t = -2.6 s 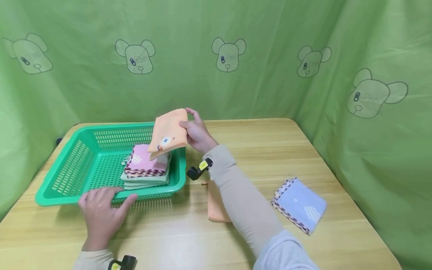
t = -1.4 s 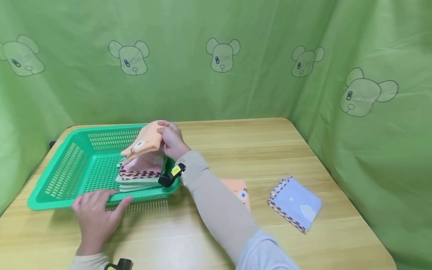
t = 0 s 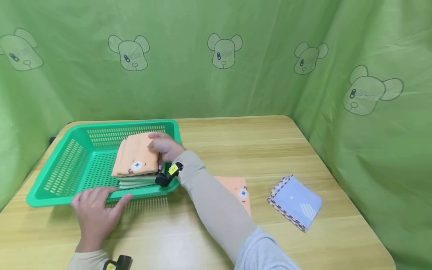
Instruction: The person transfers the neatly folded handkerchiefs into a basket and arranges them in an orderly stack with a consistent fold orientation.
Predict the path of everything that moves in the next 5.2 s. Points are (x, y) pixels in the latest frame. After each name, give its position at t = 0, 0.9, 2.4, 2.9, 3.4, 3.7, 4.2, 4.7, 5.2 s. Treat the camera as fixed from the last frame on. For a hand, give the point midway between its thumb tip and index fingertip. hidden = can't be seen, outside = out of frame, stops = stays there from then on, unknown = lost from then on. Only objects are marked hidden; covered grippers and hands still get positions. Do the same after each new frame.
right hand: (158, 143) (166, 143) (164, 136) (168, 131) (171, 128) (180, 124) (199, 125) (213, 141) (226, 160)

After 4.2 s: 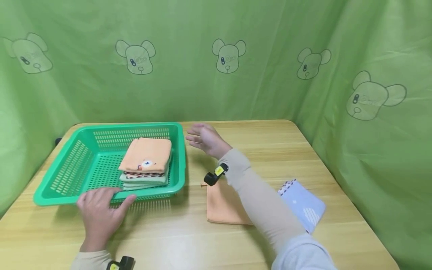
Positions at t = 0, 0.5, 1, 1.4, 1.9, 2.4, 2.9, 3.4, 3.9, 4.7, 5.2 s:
folded orange bear handkerchief: (223, 205) (223, 205) (223, 205) (225, 201) (225, 204) (221, 186) (225, 176) (225, 174) (225, 173) (227, 163) (226, 155)
right hand: (203, 128) (216, 144) (229, 163) (236, 180) (240, 184) (237, 167) (243, 161) (246, 155) (251, 171) (248, 156) (246, 148)

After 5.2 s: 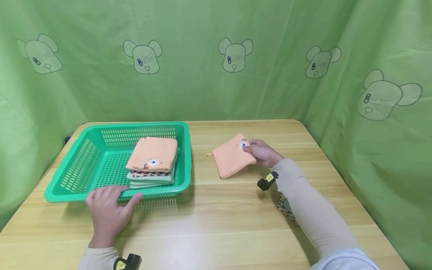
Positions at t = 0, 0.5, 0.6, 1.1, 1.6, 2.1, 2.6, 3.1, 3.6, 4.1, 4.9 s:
folded orange bear handkerchief: (233, 156) (234, 148) (233, 146) (230, 141) (227, 135) (224, 130) (221, 126) (216, 123) (210, 122) (203, 122) (195, 124)
right hand: (252, 148) (252, 139) (251, 138) (249, 132) (246, 127) (243, 121) (240, 117) (235, 114) (229, 112) (223, 111) (214, 114)

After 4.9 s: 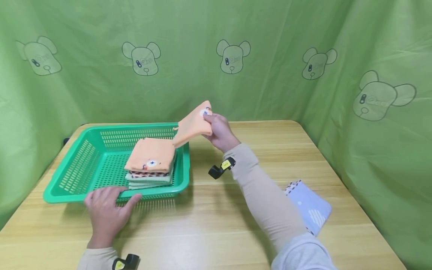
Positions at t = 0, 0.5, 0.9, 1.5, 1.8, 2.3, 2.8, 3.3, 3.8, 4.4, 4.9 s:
folded orange bear handkerchief: (194, 124) (188, 126) (184, 128) (180, 130) (175, 131) (166, 133) (161, 134) (158, 138) (152, 136) (150, 149) (151, 149)
right hand: (212, 114) (206, 117) (202, 118) (199, 120) (194, 122) (187, 123) (183, 123) (181, 127) (173, 126) (171, 141) (171, 140)

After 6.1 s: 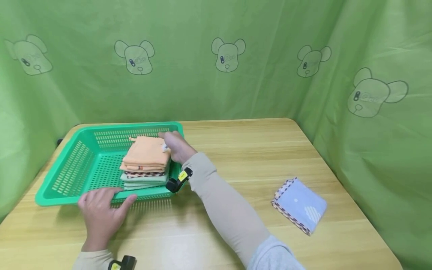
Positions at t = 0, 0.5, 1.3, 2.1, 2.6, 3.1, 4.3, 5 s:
blue handkerchief with checkered trim: (300, 205) (300, 205) (300, 205) (300, 205) (300, 205) (300, 205) (264, 176) (256, 163)
right hand: (172, 134) (175, 131) (195, 126) (230, 142) (262, 147) (286, 161) (277, 152) (279, 161)

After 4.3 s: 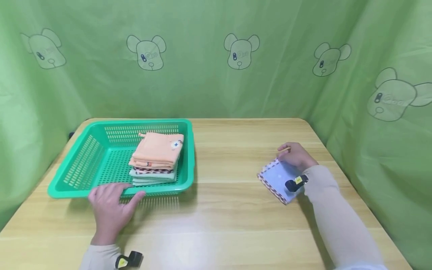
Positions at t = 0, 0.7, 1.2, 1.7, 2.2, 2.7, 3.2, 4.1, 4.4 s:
blue handkerchief with checkered trim: (280, 180) (273, 167) (277, 156) (276, 152) (275, 149) (271, 148) (271, 149) (269, 143) (269, 140)
right hand: (288, 153) (290, 163) (295, 157) unknown

